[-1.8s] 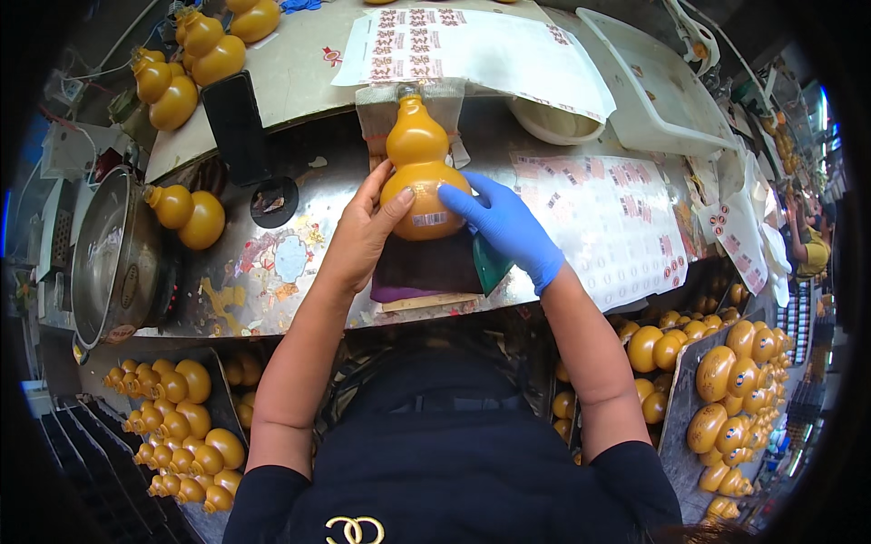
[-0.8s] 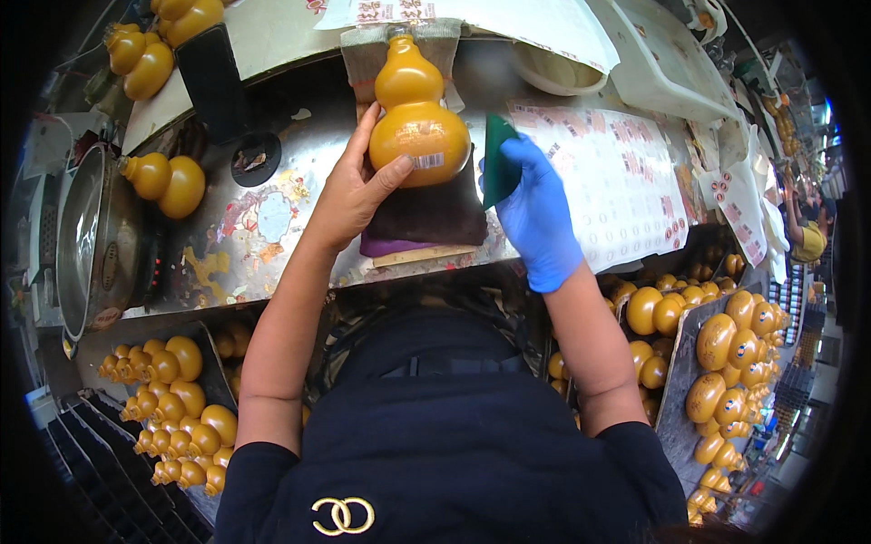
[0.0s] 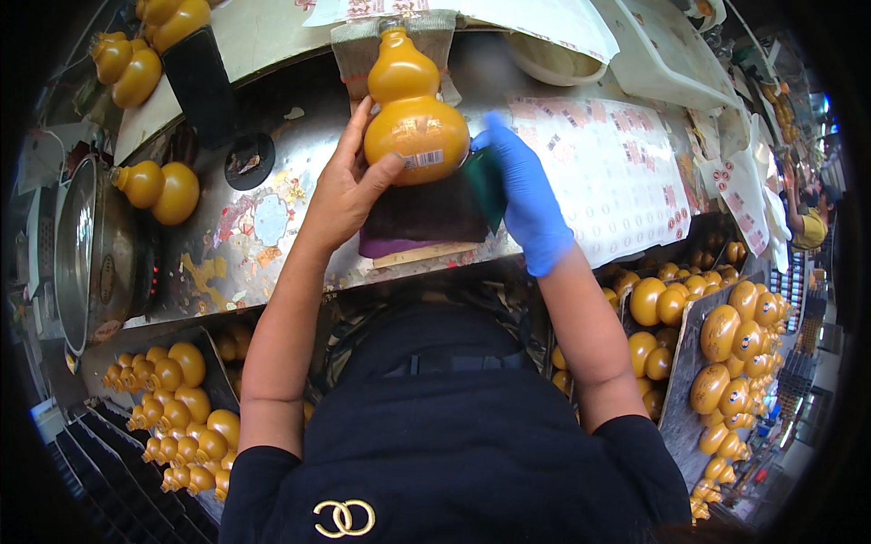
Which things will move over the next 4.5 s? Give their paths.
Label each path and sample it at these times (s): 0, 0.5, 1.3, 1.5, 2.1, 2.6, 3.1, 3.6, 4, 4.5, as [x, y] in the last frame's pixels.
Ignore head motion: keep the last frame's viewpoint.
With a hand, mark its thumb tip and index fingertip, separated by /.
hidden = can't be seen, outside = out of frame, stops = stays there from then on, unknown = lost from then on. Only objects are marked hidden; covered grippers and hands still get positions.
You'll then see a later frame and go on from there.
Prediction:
green squeegee: [485, 185] [463, 172] [500, 188] [499, 178] [486, 195] [492, 188] [430, 97] [467, 124] [423, 166] [419, 177]
left hand: [401, 151]/[371, 98] [407, 152]/[369, 99] [406, 122]/[383, 99] [397, 120]/[384, 102] [403, 117]/[375, 93] [388, 128]/[370, 102] [413, 152]/[381, 110] [393, 117]/[385, 101] [372, 113]/[385, 98] [368, 112]/[387, 97]
right hand: [488, 119]/[477, 141] [457, 178]/[479, 150] [434, 122]/[427, 124] [441, 108]/[428, 137] [450, 111]/[445, 122] [470, 124]/[448, 135] [425, 91]/[416, 68] [458, 124]/[483, 101] [457, 189]/[435, 169] [437, 208]/[418, 196]

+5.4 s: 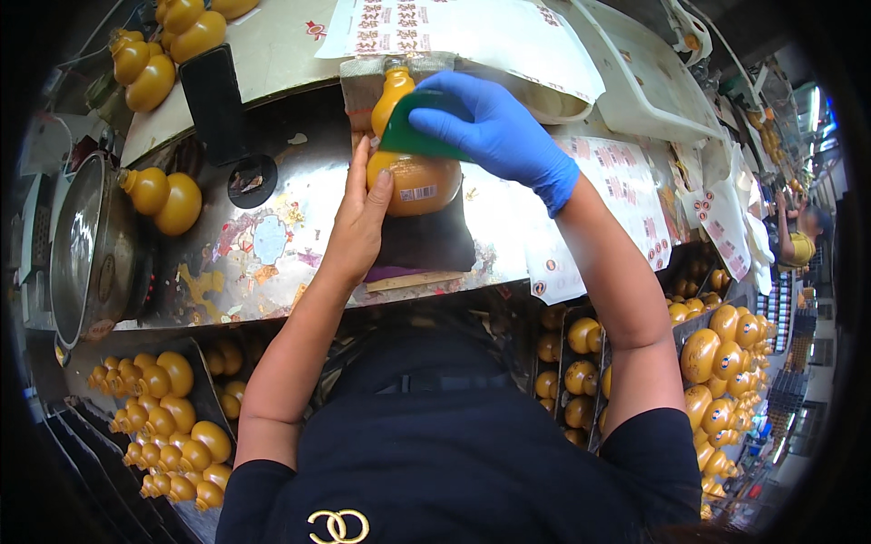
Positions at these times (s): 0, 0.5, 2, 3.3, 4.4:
yellow gourd-shaped bottle: [410, 163] [411, 152] [394, 169] hidden [392, 155]
green squeegee: [419, 128] [431, 125] [555, 34] [489, 279] [481, 238]
gold lettering decal: hidden hidden [534, 19] [409, 174] [402, 178]
left hand: [372, 154]/[375, 137] [349, 151]/[370, 138] [398, 229]/[372, 172] unknown
right hand: [415, 128]/[410, 103] [435, 137]/[424, 114] [544, 17]/[550, 13] [446, 190]/[409, 193] [440, 148]/[428, 169]

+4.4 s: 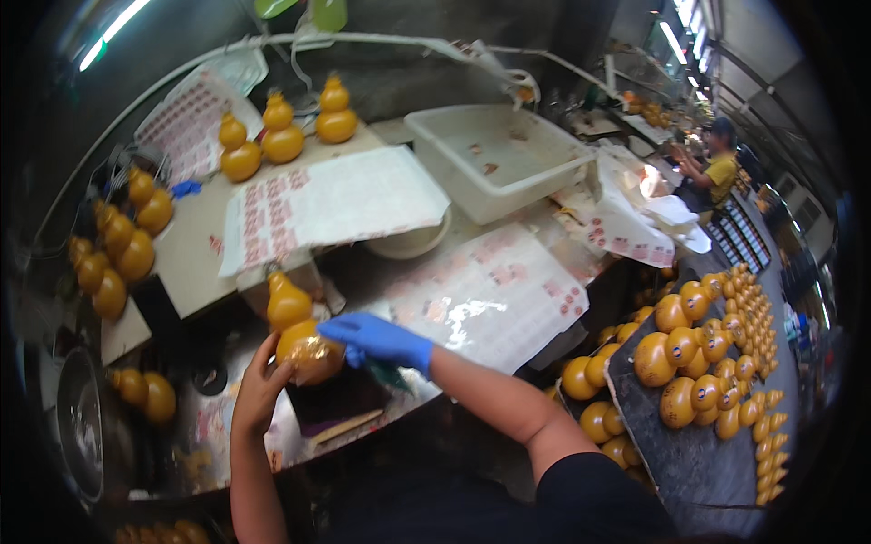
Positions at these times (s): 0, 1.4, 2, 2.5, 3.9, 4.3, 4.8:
green squeegee: [388, 375] [392, 382] [394, 381] [394, 380] [387, 383] [350, 356] [386, 362]
left hand: [297, 353]/[287, 323] [301, 358]/[288, 327] [305, 364]/[289, 328] [307, 364]/[289, 328] [295, 350]/[294, 328] [317, 369]/[289, 325] [280, 345]/[284, 325]
right hand: [328, 320]/[332, 336] [327, 341]/[339, 332] [329, 338]/[339, 333] [334, 347]/[339, 326] [339, 323]/[338, 335] [356, 355]/[355, 339] [358, 315]/[354, 331]

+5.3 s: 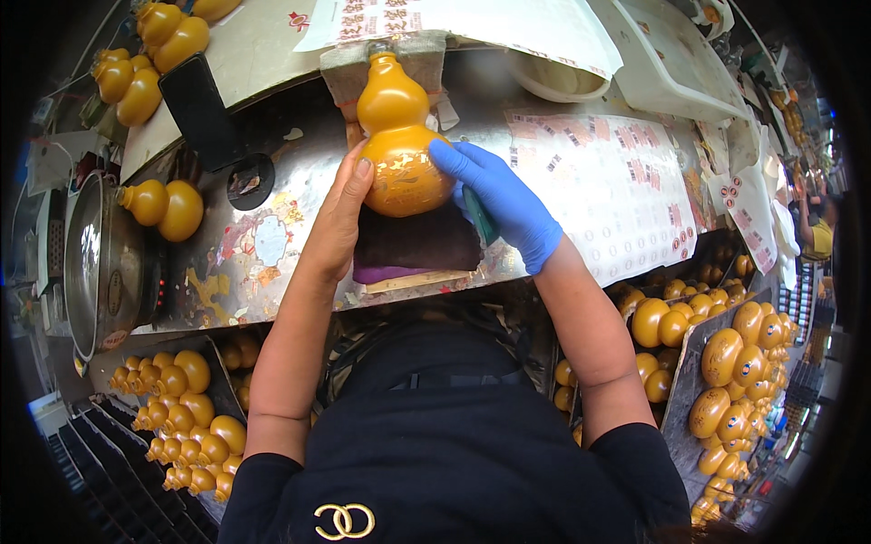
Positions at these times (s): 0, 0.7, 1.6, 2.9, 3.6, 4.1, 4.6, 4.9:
yellow gourd-shaped bottle: [401, 143] [432, 144] stops
green squeegee: [478, 215] [514, 234] [544, 239] stops
bunch of red and gold decal sheets: [718, 8] [718, 8] outside outside outside outside [746, 42] [743, 21]
folded red label sheet: hidden hidden hidden hidden [665, 17] [667, 7] [721, 85] [741, 120]
left hand: [362, 158]/[379, 141] [312, 165]/[296, 122] outside outside outside outside outside/[687, 6] outside
right hand: [437, 147]/[426, 167] [513, 179]/[516, 186] outside [737, 25]/[736, 16] [712, 41]/[706, 17] [742, 36]/[713, 24] unknown

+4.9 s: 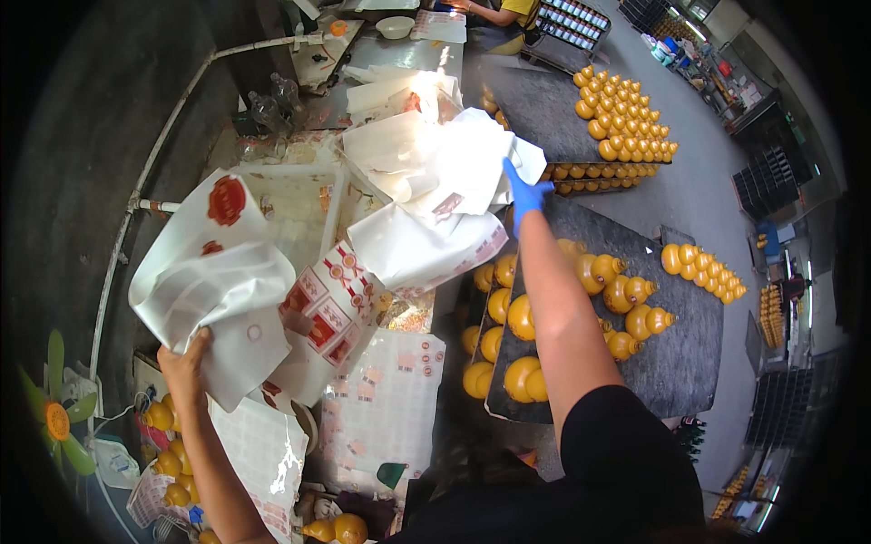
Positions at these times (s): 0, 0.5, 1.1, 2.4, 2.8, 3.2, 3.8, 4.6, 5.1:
bunch of red and gold decal sheets: [222, 290] [199, 288] [244, 239] [418, 194] [418, 194] [418, 194] hidden hidden hidden
folded red label sheet: [333, 302] [359, 322] [359, 322] [367, 307] [354, 227] [432, 170] hidden hidden hidden
bunch of white backing papers: [456, 177] [435, 189] [444, 104] [444, 116] [464, 114] [484, 99] [438, 176] [437, 168] [444, 172]
left hand: [204, 333]/[198, 325] [179, 332]/[170, 322] [192, 268]/[204, 250] [384, 326]/[354, 311] [339, 270]/[334, 252] [417, 218]/[430, 198] [400, 232]/[398, 214] [415, 258]/[409, 237] [352, 484]/[342, 447]
right hand: [495, 167]/[535, 183] [457, 168]/[502, 168] [504, 56]/[498, 55] [485, 41]/[477, 35] [518, 39]/[506, 32] [548, 30]/[529, 22] [466, 172]/[466, 156] [423, 155]/[423, 150] [350, 225]/[348, 225]

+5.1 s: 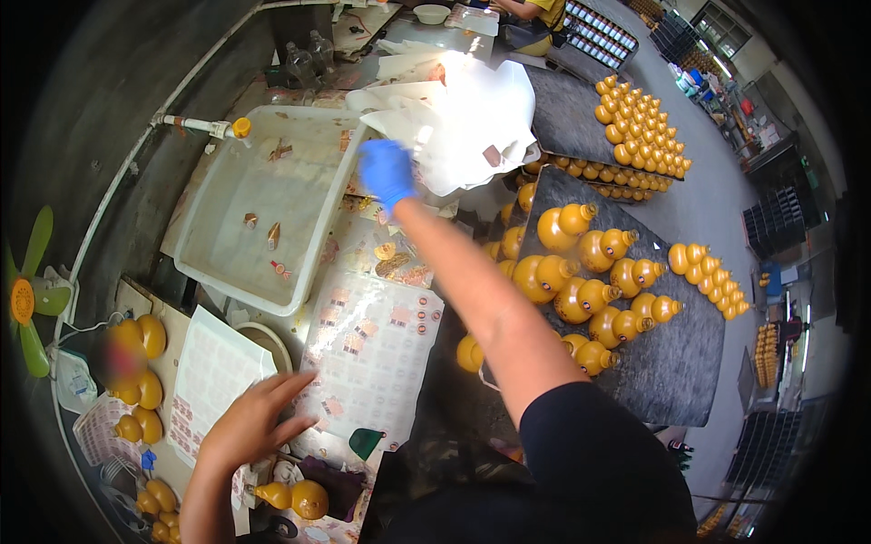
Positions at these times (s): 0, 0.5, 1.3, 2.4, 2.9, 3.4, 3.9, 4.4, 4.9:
green squeegee: [365, 442] [365, 442] [365, 442] [365, 442] [365, 442] [357, 438] [342, 481] stops
gold lettering decal: hidden hidden hidden hidden [312, 512] [312, 512] [304, 492] stops
left hand: [316, 426]/[313, 379] [301, 473]/[286, 435] [292, 464]/[277, 422] [272, 515]/[255, 491] unknown
right hand: [366, 160]/[364, 161] [439, 169]/[449, 163] [427, 170]/[429, 171] [356, 195]/[360, 209] [357, 442]/[335, 429] [357, 431]/[348, 422] [303, 476]/[312, 477] [309, 492]/[311, 479] [314, 493]/[308, 478]

